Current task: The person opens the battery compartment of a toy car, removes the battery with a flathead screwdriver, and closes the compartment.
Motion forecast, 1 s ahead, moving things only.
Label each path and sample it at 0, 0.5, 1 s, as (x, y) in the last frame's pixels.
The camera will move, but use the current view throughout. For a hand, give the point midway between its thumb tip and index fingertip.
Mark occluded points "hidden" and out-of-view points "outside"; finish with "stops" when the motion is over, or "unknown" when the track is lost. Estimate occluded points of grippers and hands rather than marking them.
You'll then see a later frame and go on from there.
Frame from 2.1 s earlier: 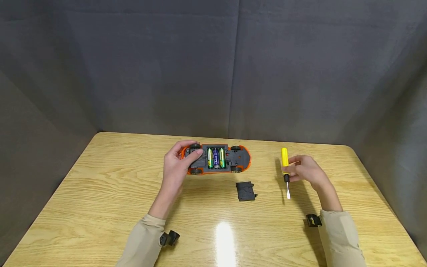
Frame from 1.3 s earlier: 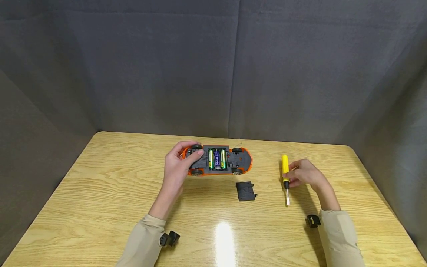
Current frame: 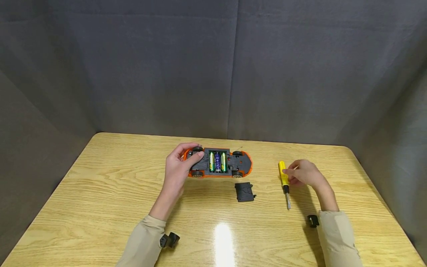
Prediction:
right hand: (282, 170) (271, 150) (245, 139)

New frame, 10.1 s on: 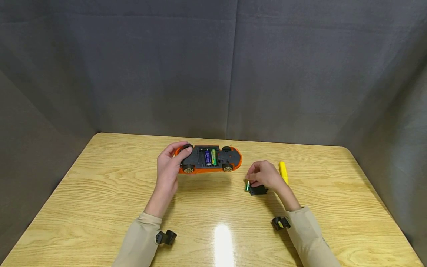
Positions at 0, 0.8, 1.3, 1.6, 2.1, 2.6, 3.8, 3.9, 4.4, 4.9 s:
green AA battery: (248, 185) (237, 186) stops
right hand: (246, 174) (246, 173) (245, 171) (249, 163) (263, 144) (257, 142) (218, 151) (217, 152) (214, 158) (214, 162)

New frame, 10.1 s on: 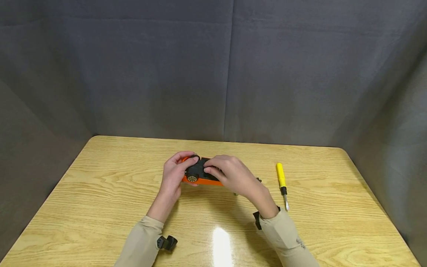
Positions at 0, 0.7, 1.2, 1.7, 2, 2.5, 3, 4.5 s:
purple AA battery: hidden (204, 168) (206, 165) (212, 159) (214, 157) (216, 156) (219, 154) (231, 153)
right hand: (206, 168) (204, 168) (205, 164) (211, 159) (212, 157) (214, 156) (216, 153) (227, 149)

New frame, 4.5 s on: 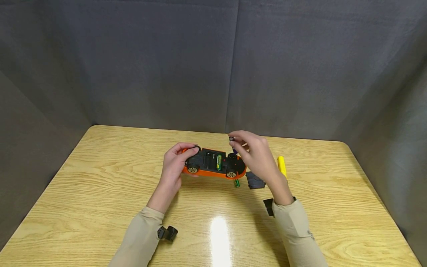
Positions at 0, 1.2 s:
purple AA battery: (234, 145) (247, 141)
right hand: (229, 141) (243, 134)

